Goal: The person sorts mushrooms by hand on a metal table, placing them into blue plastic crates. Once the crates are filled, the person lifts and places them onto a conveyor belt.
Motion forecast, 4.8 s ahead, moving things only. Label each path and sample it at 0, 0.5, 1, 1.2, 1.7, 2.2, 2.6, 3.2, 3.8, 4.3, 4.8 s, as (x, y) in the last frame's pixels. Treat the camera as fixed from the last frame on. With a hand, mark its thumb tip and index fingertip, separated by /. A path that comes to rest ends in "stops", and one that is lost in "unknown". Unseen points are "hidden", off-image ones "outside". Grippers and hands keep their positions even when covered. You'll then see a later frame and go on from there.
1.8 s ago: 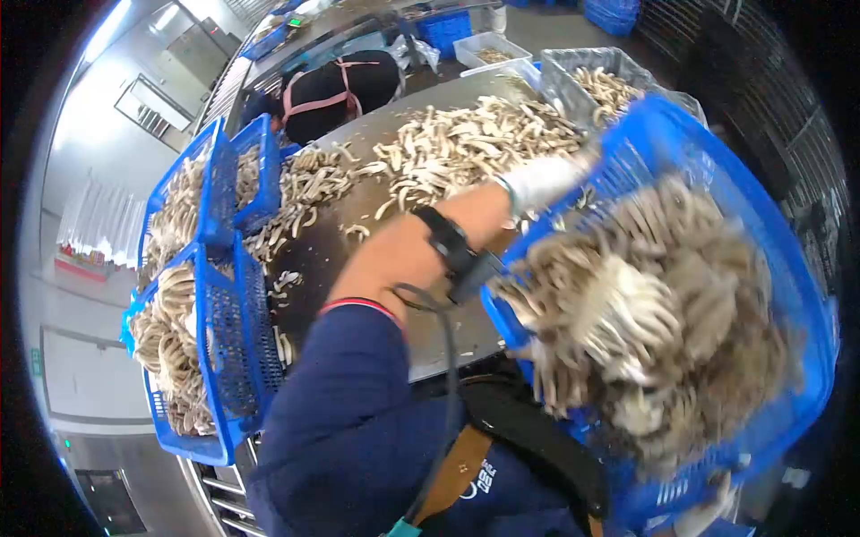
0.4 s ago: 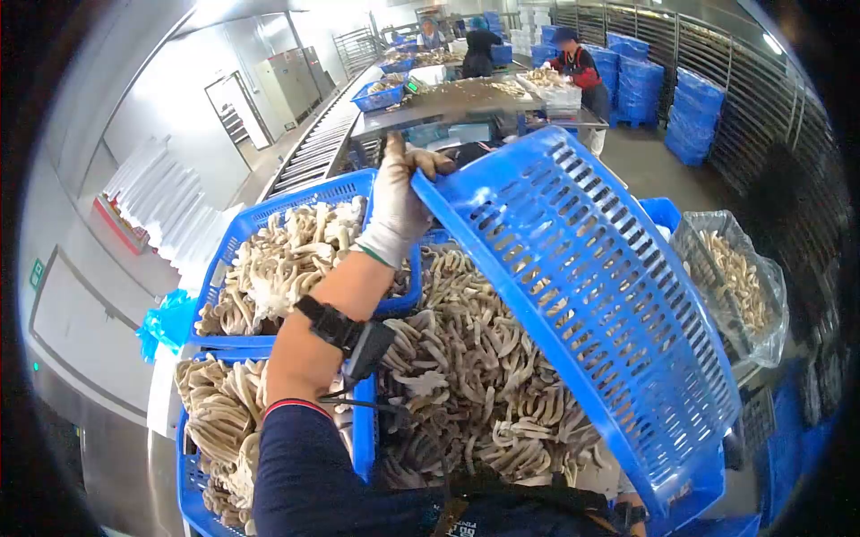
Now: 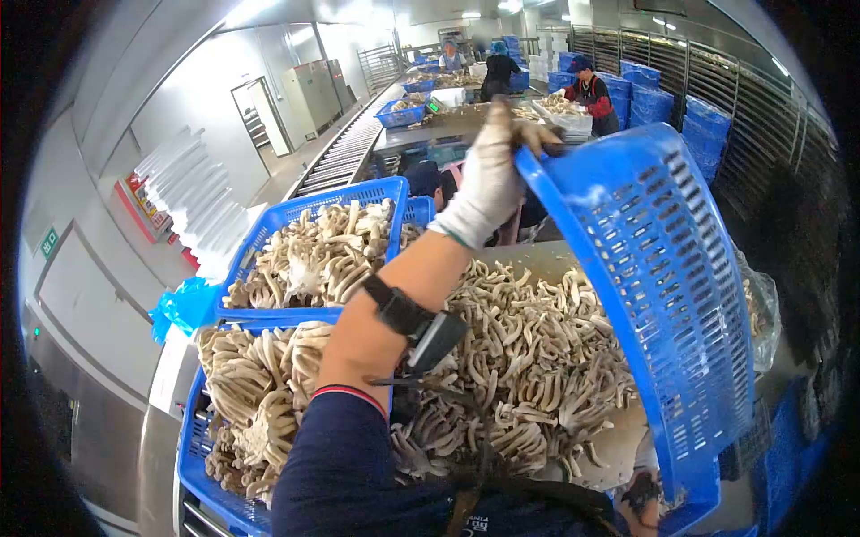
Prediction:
blue perforated plastic crate: (658, 295) (720, 316) (728, 281) (721, 289) (727, 406) hidden outside outside outside outside outside
empty blue plastic crate: hidden hidden hidden hidden hidden hidden outside outside outside outside (249, 518)
left hand: (485, 99)/(533, 155) (600, 22)/(651, 89) (669, 336)/(639, 319) (666, 336)/(632, 320) outside/(419, 512) unknown
right hand: (651, 428)/(657, 416) (687, 423)/(692, 409) (712, 424)/(720, 406) (722, 426)/(727, 408) (777, 354)/(777, 321) (549, 528)/(506, 523) (532, 451)/(508, 444) outside outside outside outside

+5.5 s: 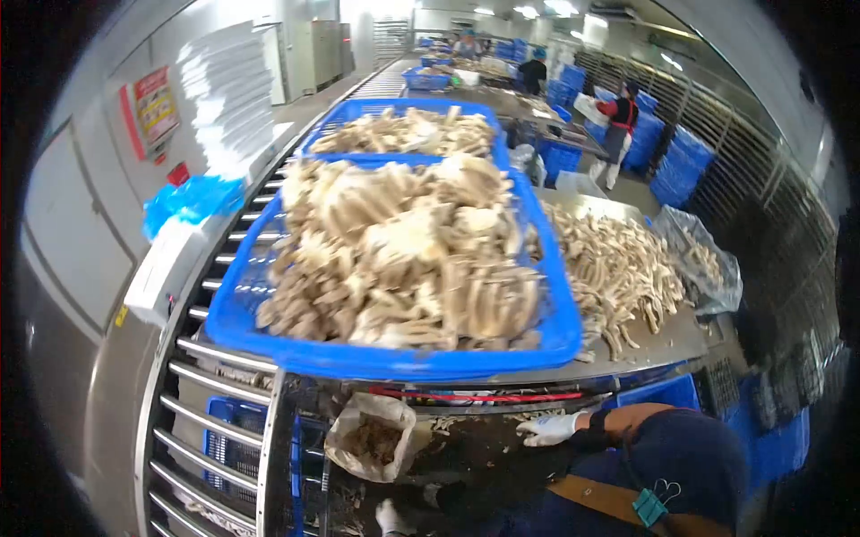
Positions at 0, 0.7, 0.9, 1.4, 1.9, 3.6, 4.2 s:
bunch of long-stemmed mushrooms: hidden (555, 302) (588, 294) (605, 281) (590, 275) (585, 325) (607, 272)
left hand: (401, 501)/(396, 499) (572, 295)/(571, 306) (622, 278)/(608, 288) (631, 266)/(617, 266) (605, 259)/(604, 262) (605, 299)/(603, 309) (621, 253)/(615, 247)
right hand: (526, 444)/(519, 428) (636, 340)/(627, 328) (623, 319)/(621, 284) (638, 266)/(628, 252) (618, 264)/(615, 264) (605, 342)/(609, 318) (630, 269)/(624, 258)

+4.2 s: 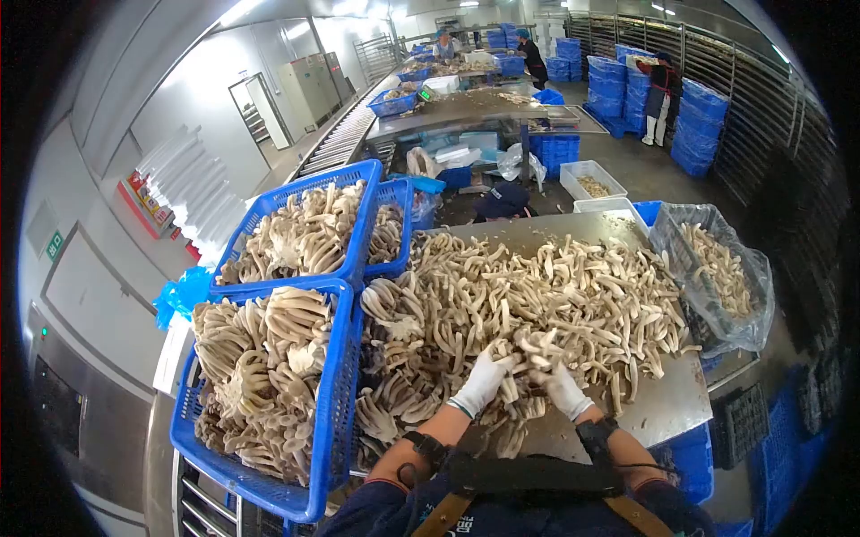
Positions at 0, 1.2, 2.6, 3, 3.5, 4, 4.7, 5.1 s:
bunch of long-stemmed mushrooms: (524, 360) (526, 392) (565, 362) (533, 353) (519, 385) (524, 401) (546, 391) (542, 371)
left hand: (516, 354)/(514, 341) (512, 395)/(502, 380) (575, 366)/(579, 369) (542, 370)/(540, 355) (519, 389)/(525, 390) (522, 430)/(523, 411) (547, 394)/(550, 396) (528, 374)/(530, 367)
right hand: (537, 370)/(541, 346) (549, 405)/(549, 396) (564, 392)/(576, 364) (541, 377)/(548, 349) (542, 400)/(537, 389) (521, 418)/(521, 402) (547, 404)/(558, 382) (561, 388)/(562, 379)

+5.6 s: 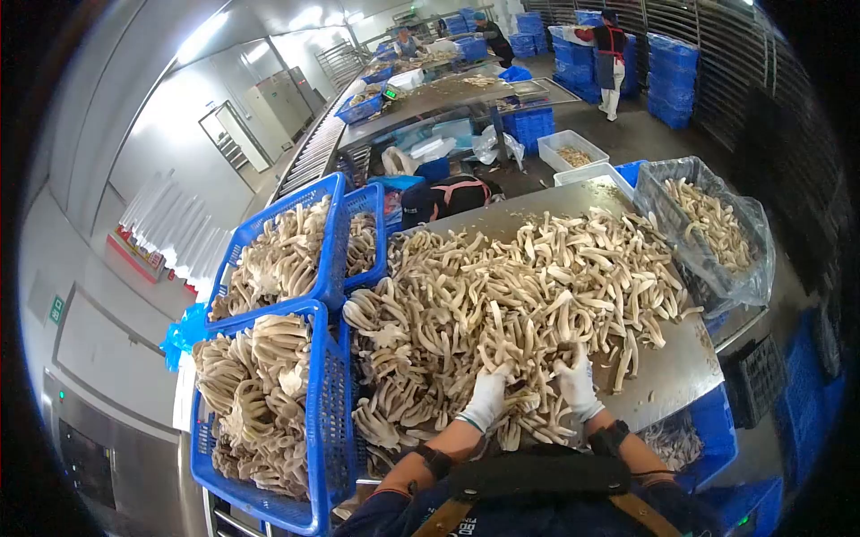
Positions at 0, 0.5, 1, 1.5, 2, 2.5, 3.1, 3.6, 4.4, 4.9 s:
bunch of long-stemmed mushrooms: (529, 362) (527, 362) (518, 396) (561, 354) (518, 369) (551, 402) (515, 373) (533, 372) (511, 374) (504, 374)
left hand: (516, 364)/(518, 356) (537, 384)/(531, 369) (501, 410)/(499, 409) (547, 350)/(546, 345) (486, 370)/(476, 369) (547, 422)/(543, 418) (515, 393)/(518, 369) (526, 391)/(511, 350) (504, 389)/(508, 373) (495, 378)/(489, 363)
right hand: (547, 367)/(547, 352) (531, 373)/(545, 338) (520, 418)/(545, 382) (590, 337)/(599, 320) (549, 372)/(558, 334) (559, 396)/(574, 368) (513, 389)/(535, 352) (536, 366)/(522, 363) (522, 369)/(518, 357) (523, 373)/(525, 359)

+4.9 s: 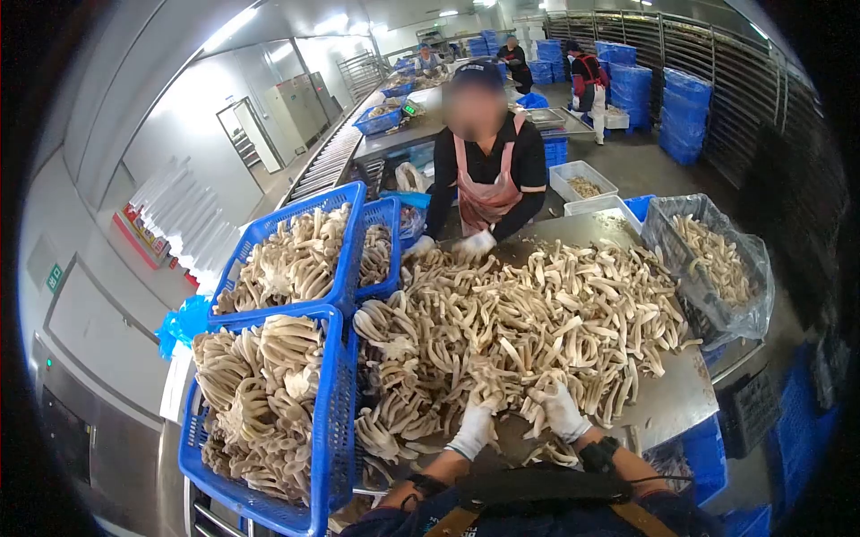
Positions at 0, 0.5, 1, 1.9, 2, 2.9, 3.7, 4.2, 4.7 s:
bunch of long-stemmed mushrooms: (513, 392) (512, 395) (495, 397) (486, 402) (497, 417) (506, 420) (497, 423) (525, 412) (532, 369)
left hand: (504, 396)/(498, 381) (502, 406)/(499, 388) (491, 412)/(486, 395) (480, 412)/(481, 402) (493, 424)/(496, 407) (508, 428)/(515, 410) (485, 422)/(491, 415) (494, 393)/(491, 397) (532, 375)/(535, 374)
right hand: (533, 392)/(534, 379) (531, 398)/(530, 381) (515, 406)/(513, 391) (509, 404)/(497, 401) (505, 418)/(492, 412) (506, 412)/(512, 395) (495, 419)/(494, 404) (547, 409)/(563, 369) (538, 387)/(545, 359)

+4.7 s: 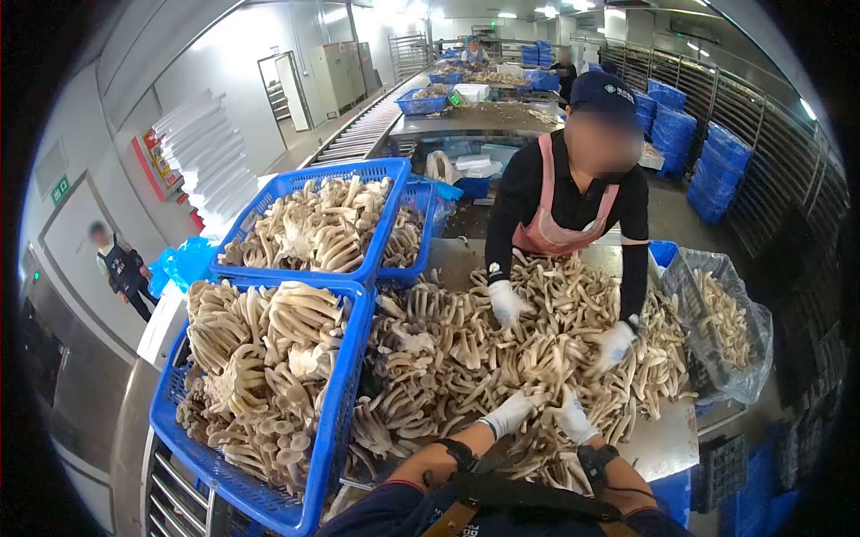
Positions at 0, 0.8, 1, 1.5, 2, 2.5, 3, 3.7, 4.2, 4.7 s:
bunch of long-stemmed mushrooms: (544, 389) (545, 382) (543, 389) (530, 394) (529, 396) (523, 398) (526, 434) (559, 372) (538, 378) (518, 413)
left hand: (545, 396)/(546, 395) (534, 393)/(530, 358) (520, 392)/(497, 353) (515, 395)/(515, 379) (524, 410)/(516, 383) (512, 408)/(504, 382) (479, 437)/(464, 419) (554, 404)/(558, 381) (521, 379)/(520, 370) (485, 404)/(481, 393)
right hand: (545, 409)/(557, 382) (571, 390)/(578, 363) (578, 377)/(582, 357) (540, 388)/(543, 372) (540, 396)/(532, 394) (543, 395)/(548, 375) (574, 448)/(607, 419) (565, 380)/(582, 347) (559, 390)/(571, 359) (590, 427)/(606, 394)

